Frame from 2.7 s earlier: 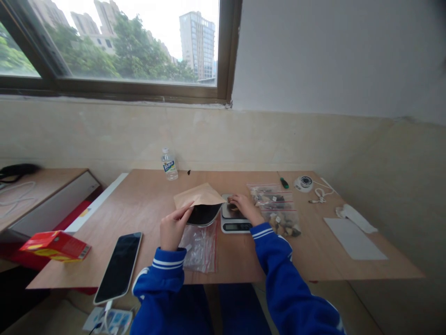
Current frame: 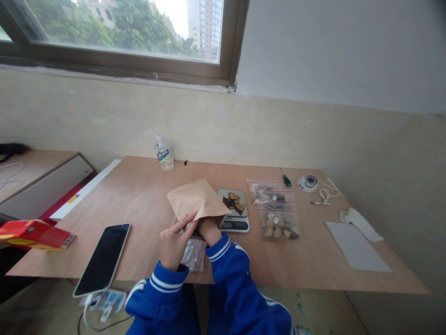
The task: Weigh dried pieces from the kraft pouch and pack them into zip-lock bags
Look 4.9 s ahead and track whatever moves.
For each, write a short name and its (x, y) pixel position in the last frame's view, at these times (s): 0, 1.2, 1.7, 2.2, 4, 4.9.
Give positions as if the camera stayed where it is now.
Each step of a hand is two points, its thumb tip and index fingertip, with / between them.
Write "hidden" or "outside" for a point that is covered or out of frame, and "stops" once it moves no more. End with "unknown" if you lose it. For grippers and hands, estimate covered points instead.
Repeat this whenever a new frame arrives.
brown kraft pouch with red label: (197, 202) (195, 198) (192, 202) (192, 201) (192, 201) (182, 187)
left hand: (195, 222)/(194, 213) (189, 208)/(188, 203) (190, 222)/(188, 214) (190, 222)/(187, 214) (185, 220)/(183, 213) (163, 176)/(155, 167)
right hand: (183, 212)/(180, 204) (227, 231)/(214, 222) unknown

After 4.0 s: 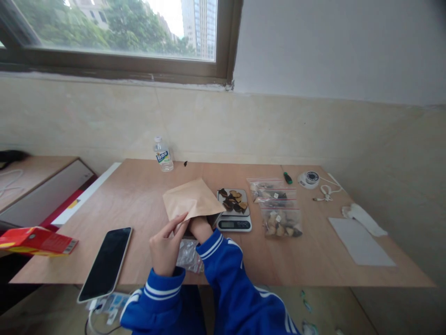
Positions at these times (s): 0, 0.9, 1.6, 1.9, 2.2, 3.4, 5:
brown kraft pouch with red label: (193, 202) (183, 189) (181, 181) (181, 181) (181, 181) (183, 181) (192, 209)
left hand: (187, 222)/(185, 215) (163, 179)/(155, 170) (175, 218)/(174, 215) (175, 221)/(174, 218) (185, 226)/(186, 223) (165, 171)/(160, 168) (186, 235)/(185, 229)

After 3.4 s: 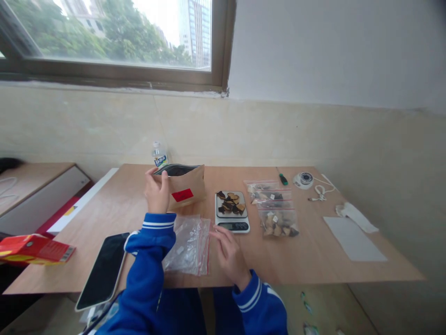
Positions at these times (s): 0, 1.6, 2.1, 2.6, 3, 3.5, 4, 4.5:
brown kraft pouch with red label: (181, 185) (190, 212) (190, 208) (186, 191) stops
clear zip-lock bag: (189, 245) (189, 245) (189, 245) (189, 245) (189, 245) (189, 245) (185, 243) (198, 232)
small dark dried piece: hidden hidden hidden hidden (218, 210) (209, 216) stops
left hand: (164, 175)/(158, 173) (185, 237)/(184, 232) (176, 212)/(171, 207) (188, 211)/(187, 207) (219, 213)/(219, 210) (213, 217)/(214, 218) (201, 231)/(200, 227) (204, 241)/(205, 244)

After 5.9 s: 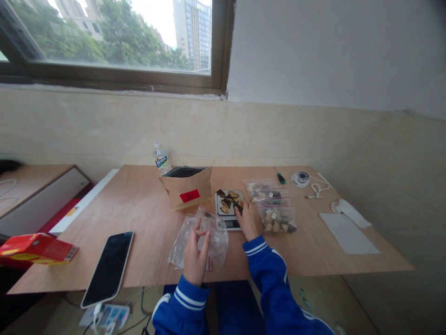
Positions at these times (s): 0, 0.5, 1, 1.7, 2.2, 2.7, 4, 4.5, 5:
clear zip-lock bag: (210, 238) (218, 241) (215, 245) (209, 240) (210, 243) (205, 244) (197, 246) (200, 251) (203, 287)
bunch of dried brown slices: (231, 201) (231, 201) (229, 197) (228, 196) (225, 195) hidden (211, 233) (212, 235) (217, 236)
right hand: (236, 206)/(239, 201) (242, 204)/(244, 200) (225, 212)/(220, 205) (230, 207)/(228, 205) (229, 202)/(225, 199) (228, 199)/(228, 196) (220, 196)/(217, 193) (231, 212)/(227, 204) (234, 232)/(234, 222)

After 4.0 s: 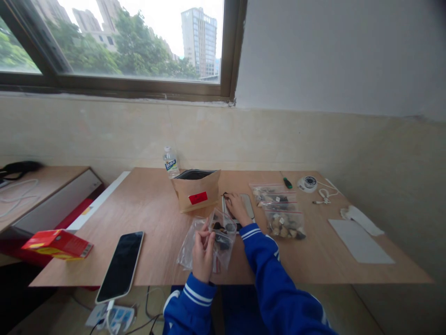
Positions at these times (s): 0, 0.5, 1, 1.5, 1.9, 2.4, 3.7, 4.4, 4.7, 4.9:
clear zip-lock bag: (220, 238) (221, 237) (225, 235) (241, 243) (248, 247) (243, 248) (236, 248) stops
bunch of dried brown slices: (220, 234) (222, 236) (227, 237) (242, 248) (248, 252) (240, 248) (235, 253) stops
left hand: (213, 234)/(211, 238) (213, 234)/(211, 237) (216, 238)/(211, 234) (221, 232)/(221, 230) (229, 231)/(230, 231) (226, 234)/(222, 233) (226, 240)/(226, 237) (227, 242)/(228, 240) (229, 243)/(231, 242) (230, 245)/(232, 244)
right hand: (227, 199)/(225, 196) (240, 214)/(236, 206) (244, 234)/(243, 224) (263, 235)/(257, 232) (273, 234)/(267, 232) (267, 237)/(264, 234) (232, 237)/(229, 236) (230, 240)/(229, 239) (233, 241)/(233, 241) (237, 236)/(234, 243)

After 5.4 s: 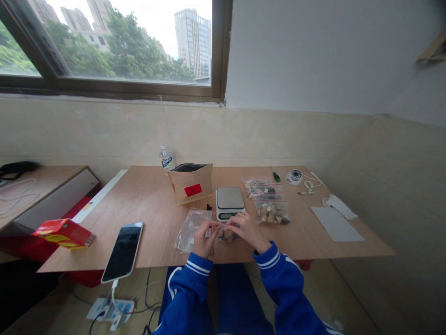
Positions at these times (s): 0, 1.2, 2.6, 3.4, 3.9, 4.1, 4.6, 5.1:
clear zip-lock bag: (227, 233) (230, 234) (235, 233) stops
left hand: (218, 227)/(220, 227) (225, 224)/(225, 226) (233, 228)/(232, 223) (231, 227)/(230, 228) (225, 225)/(227, 227) (231, 228)/(230, 222) (235, 223)/(234, 223) (235, 223)/(233, 222)
right hand: (225, 227)/(227, 228) (234, 226)/(233, 227) (250, 224)/(247, 229) (240, 224)/(238, 229) (246, 224)/(244, 229) (247, 223)/(245, 230) (249, 227)/(247, 220) (250, 223)/(248, 221)

